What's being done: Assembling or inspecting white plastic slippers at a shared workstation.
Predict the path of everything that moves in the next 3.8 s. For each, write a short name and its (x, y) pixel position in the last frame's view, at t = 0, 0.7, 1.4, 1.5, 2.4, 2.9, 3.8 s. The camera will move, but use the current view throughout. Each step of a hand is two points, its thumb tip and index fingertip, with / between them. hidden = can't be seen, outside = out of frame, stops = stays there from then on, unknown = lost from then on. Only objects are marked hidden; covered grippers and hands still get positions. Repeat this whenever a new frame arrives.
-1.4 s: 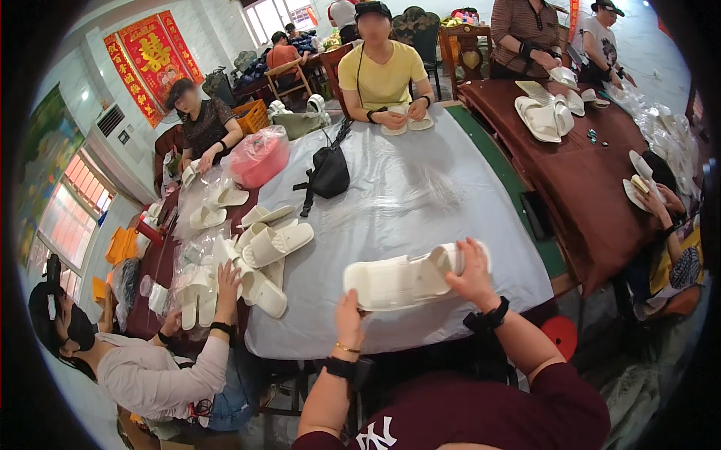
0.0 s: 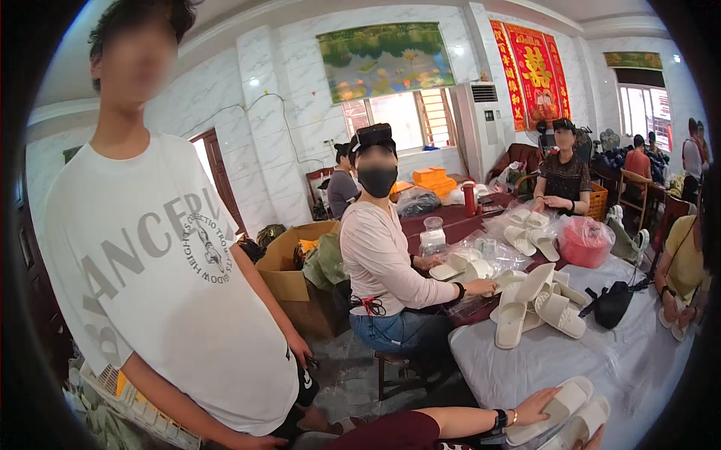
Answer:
left hand: (545, 416)/(560, 385) (550, 411)/(559, 382) (548, 410)/(559, 381) (547, 411)/(559, 382) (534, 410)/(541, 388) (516, 419)/(529, 396) (501, 426)/(515, 403)
right hand: (581, 439)/(602, 425) (597, 435)/(628, 418) (570, 447)/outside (569, 445)/outside outside unknown

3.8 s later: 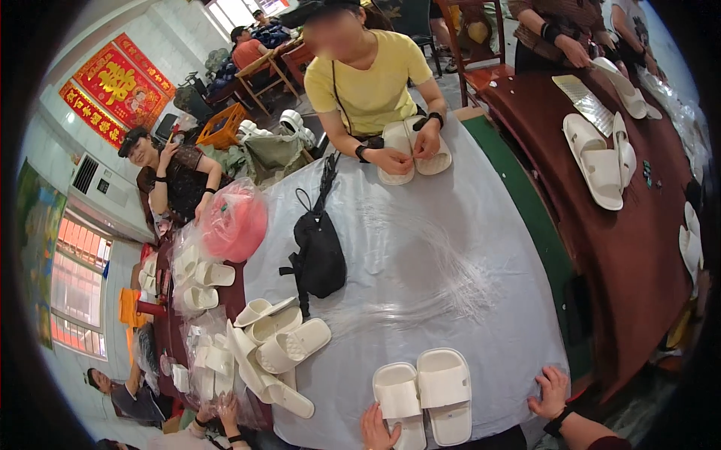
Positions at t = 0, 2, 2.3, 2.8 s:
left hand: (398, 422)/(378, 406) outside outside outside
right hand: (531, 401)/(540, 381) (616, 352)/(622, 318) (614, 354)/(622, 317) (612, 356)/(622, 318)

